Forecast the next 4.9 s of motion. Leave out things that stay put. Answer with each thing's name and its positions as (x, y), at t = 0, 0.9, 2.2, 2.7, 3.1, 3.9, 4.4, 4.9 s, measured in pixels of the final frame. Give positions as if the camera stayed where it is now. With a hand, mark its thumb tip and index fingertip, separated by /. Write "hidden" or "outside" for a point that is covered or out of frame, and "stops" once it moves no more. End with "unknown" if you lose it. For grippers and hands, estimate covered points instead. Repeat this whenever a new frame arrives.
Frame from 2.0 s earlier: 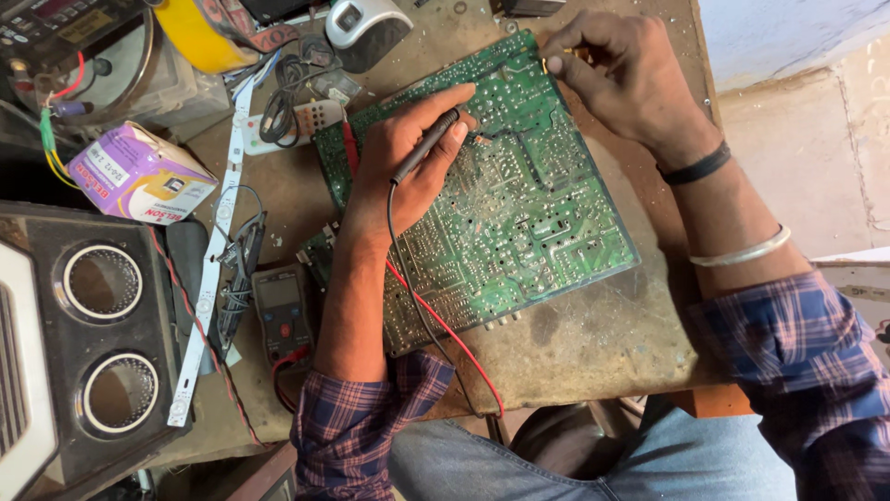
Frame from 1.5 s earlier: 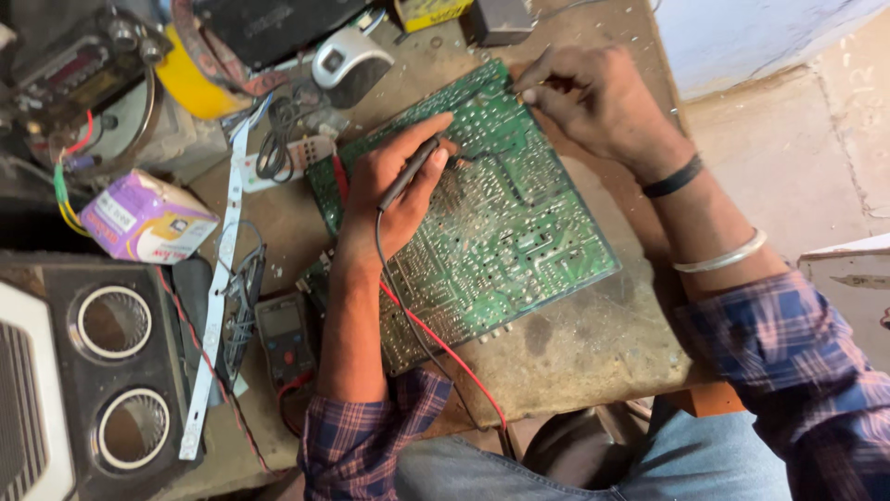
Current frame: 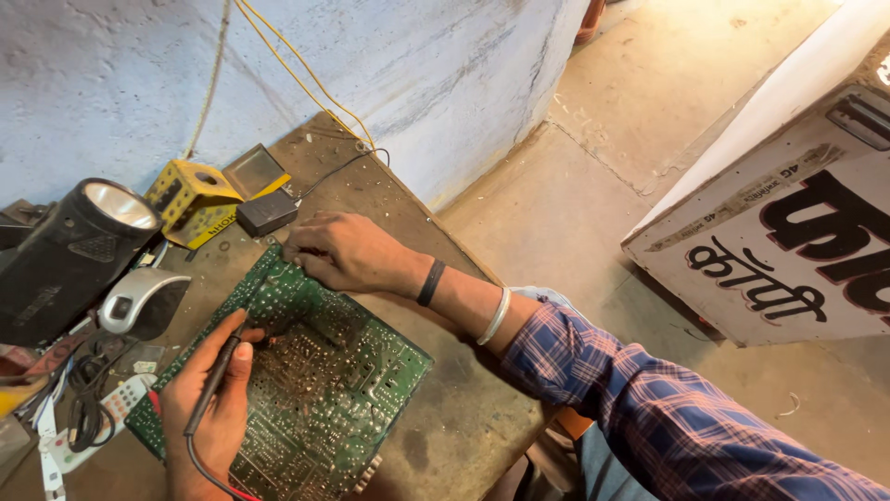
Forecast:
large green circuit board: (285, 397) (285, 397) (285, 397) (285, 397) (285, 397) (285, 397) (285, 397) (339, 455)
black multimeter probe: (214, 379) (210, 384) (217, 396) (227, 407) (229, 407) (236, 406) (228, 414) (274, 483)
left hand: (247, 340)/(235, 315) (246, 344)/(236, 315) (247, 359)/(245, 332) (254, 369)/(245, 346) (255, 369)/(246, 344) (261, 366)/(249, 345) (259, 371)/(245, 347) (296, 431)/(279, 401)
right hand: (300, 260)/(290, 256) (298, 262)/(287, 259) (304, 280)/(294, 274) (313, 243)/(314, 239) (320, 270)/(326, 273) (288, 238)/(309, 268) (320, 228)/(331, 249) (328, 327)/(361, 318)

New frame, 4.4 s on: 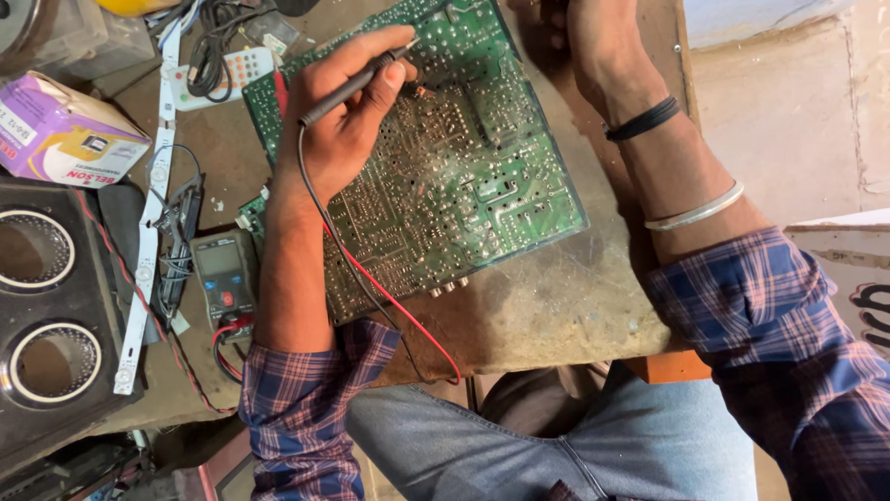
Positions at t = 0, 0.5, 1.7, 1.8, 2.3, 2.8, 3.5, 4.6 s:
large green circuit board: (414, 156) (423, 215) (408, 178) stops
black multimeter probe: (348, 89) (353, 189) (438, 249) (442, 236) (444, 223) stops
small gold metal blade: hidden hidden (513, 239) (503, 256) stops
left hand: (402, 69)/(403, 32) (403, 158)/(404, 115) (459, 221)/(449, 174) (461, 208)/(452, 168) (468, 197)/(456, 156) stops
right hand: outside/(550, 2) (494, 85)/(530, 105) (524, 237)/(525, 222) (521, 259)/(509, 246) (515, 256)/(503, 249) (512, 263)/(507, 254) (517, 256)/(511, 245) (516, 257)/(512, 246)

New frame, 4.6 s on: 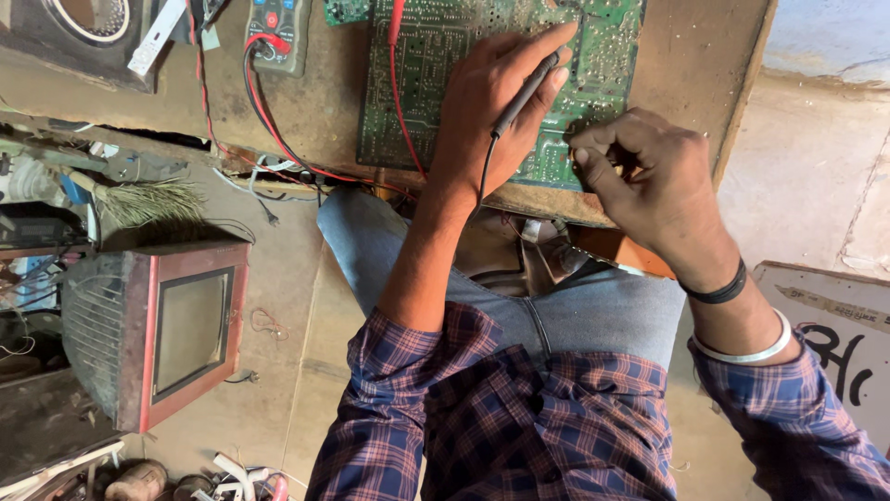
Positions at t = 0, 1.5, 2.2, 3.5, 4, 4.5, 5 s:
small gold metal blade: (572, 153) hidden (581, 138) (579, 153) (584, 157) (589, 162) (594, 166)
right hand: (582, 152)/(583, 140) (613, 146)/(625, 139) (602, 138)/(597, 130) (593, 152)/(577, 152) (600, 159)/(584, 154) (608, 150)/(614, 141) (607, 153)/(606, 156)

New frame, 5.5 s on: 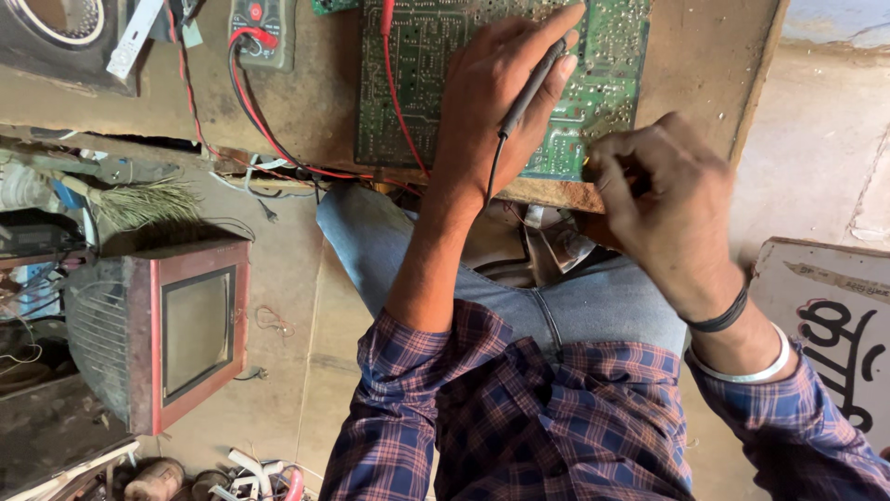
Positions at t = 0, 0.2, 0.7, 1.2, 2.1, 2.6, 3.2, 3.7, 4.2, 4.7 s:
black multimeter probe: (530, 88) (530, 87) (530, 88) (525, 94) (518, 100) stops
small gold metal blade: (587, 160) (587, 160) (586, 160) (644, 128) (668, 63) (633, 39) (621, 111) (636, 36) (640, 40) (643, 32)
left hand: (571, 60)/(575, 3) (569, 61)/(574, 4) (570, 58)/outside (566, 64)/(572, 8) (560, 71)/(564, 18) (559, 72)/(563, 21) (560, 79)/(562, 26) (562, 77)/(567, 25) stops
right hand: (600, 152)/(607, 153) (608, 140)/(612, 152) (603, 155)/(605, 152) (642, 130)/(662, 109) (672, 61)/(675, 59) (657, 54)/(647, 59) (631, 123)/(634, 116) (658, 50)/(654, 53) (663, 59)/(658, 59) (666, 52)/(662, 52)

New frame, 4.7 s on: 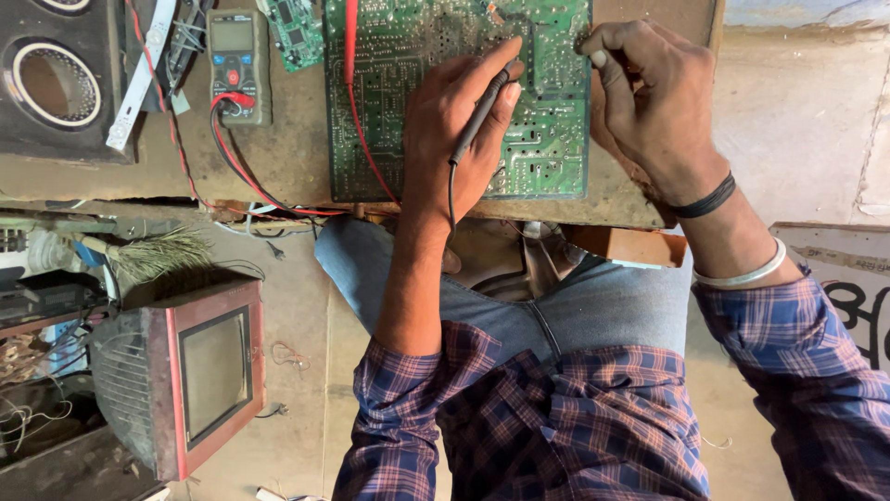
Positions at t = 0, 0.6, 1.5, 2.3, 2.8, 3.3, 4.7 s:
black multimeter probe: (480, 116) (480, 115) (548, 97) stops
small gold metal blade: (583, 40) (586, 42) (589, 65) (591, 62) (584, 69) stops
left hand: (516, 86)/(512, 40) (514, 85)/(513, 38) (549, 52)/outside (547, 50)/outside (549, 47)/outside (548, 45)/outside (542, 51)/outside
right hand: (608, 56)/(603, 56) (610, 54)/(602, 56) (609, 77)/(602, 69) (609, 74)/(601, 69) (603, 84)/(597, 82) (601, 71)/(595, 66) (605, 76)/(597, 78)

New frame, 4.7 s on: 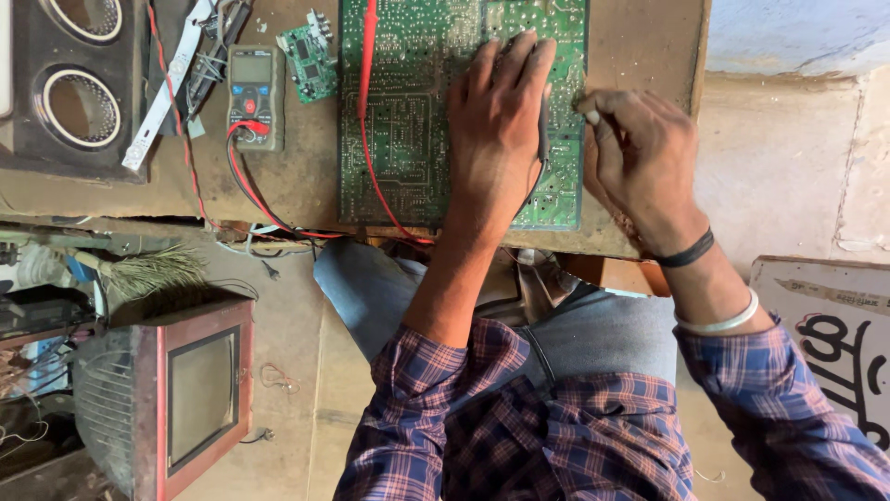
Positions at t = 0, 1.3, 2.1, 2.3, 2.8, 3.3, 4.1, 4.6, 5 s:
small gold metal blade: (580, 102) (580, 100) (580, 85) (578, 115) (580, 95) (582, 94) (578, 115) (580, 102) (580, 83)
right hand: (600, 112)/(593, 114) (597, 109)/(587, 107) (597, 96)/(594, 94) (595, 124)/(592, 125) (598, 107)/(592, 106) (599, 105)/(594, 106) (596, 126)/(590, 116) (599, 119)/(591, 116) (598, 97)/(593, 95)

